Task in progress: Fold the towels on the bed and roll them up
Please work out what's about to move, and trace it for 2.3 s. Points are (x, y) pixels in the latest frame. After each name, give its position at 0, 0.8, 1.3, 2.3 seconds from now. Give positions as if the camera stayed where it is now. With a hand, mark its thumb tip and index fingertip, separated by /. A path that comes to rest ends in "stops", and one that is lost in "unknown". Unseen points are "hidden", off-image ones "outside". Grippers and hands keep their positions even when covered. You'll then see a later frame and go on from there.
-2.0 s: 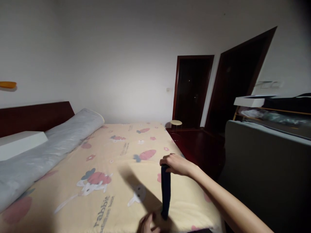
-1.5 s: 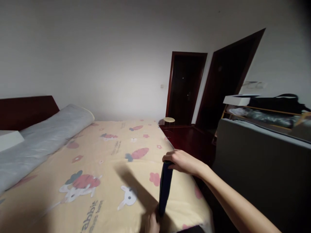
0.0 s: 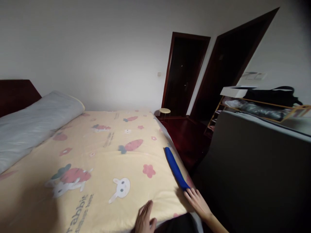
right hand: (191, 197)/(183, 193) (193, 201)/(184, 196) (186, 189)/(183, 179) (185, 199)/(179, 184)

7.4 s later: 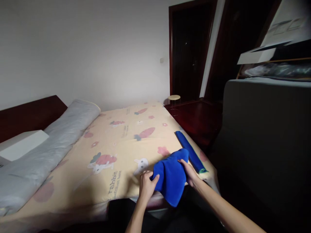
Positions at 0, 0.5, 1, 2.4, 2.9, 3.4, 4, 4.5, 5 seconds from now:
blue towel bundle: (171, 175) (175, 164) (170, 170) hidden hidden (86, 171) (83, 175) stops
left hand: (159, 173)/(159, 177) (177, 185)/(182, 177) (164, 157)/(162, 152) unknown

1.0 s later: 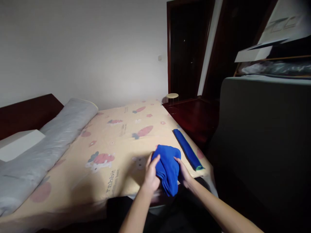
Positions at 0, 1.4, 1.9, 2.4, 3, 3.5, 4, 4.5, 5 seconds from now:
blue towel bundle: (167, 168) hidden hidden (84, 171) (80, 175) (81, 175) (80, 175) (86, 168) (86, 168)
blue towel with white tag: hidden hidden hidden hidden hidden hidden hidden (85, 156) (150, 169)
right hand: (174, 157)/(168, 159) (167, 163)/(165, 164) (167, 164)/(165, 165) (167, 163)/(164, 165) (167, 164)/(164, 167) (166, 164)/(163, 168) (167, 164)/(163, 167) (164, 165)/(161, 169) (160, 180)/(157, 174)

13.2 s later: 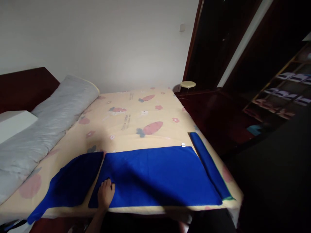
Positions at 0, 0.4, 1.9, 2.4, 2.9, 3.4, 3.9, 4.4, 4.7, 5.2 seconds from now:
left hand: (111, 183)/(112, 185) (117, 164)/(115, 158) (112, 158)/(108, 151) (112, 158)/(108, 151) (108, 154)/(105, 154) (136, 173)/(135, 164) (131, 178)/(128, 170) (115, 186)/(107, 175) (138, 181)/(137, 170) (148, 189)/(150, 174)

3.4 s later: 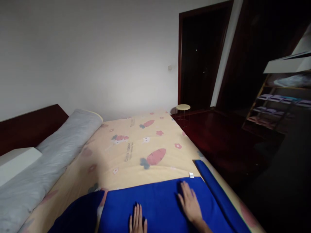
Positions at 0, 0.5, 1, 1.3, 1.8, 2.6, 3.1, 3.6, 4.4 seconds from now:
left hand: (143, 220)/(141, 205) (137, 228)/(133, 215) outside/(110, 226) (146, 232)/(144, 214) outside/(160, 220) stops
right hand: (179, 195)/(180, 183) (185, 223)/(185, 208) outside/(214, 218) (177, 230)/(174, 213) outside/(160, 222) outside/(161, 222) outside/(161, 222) outside/(161, 222) outside/(161, 221)

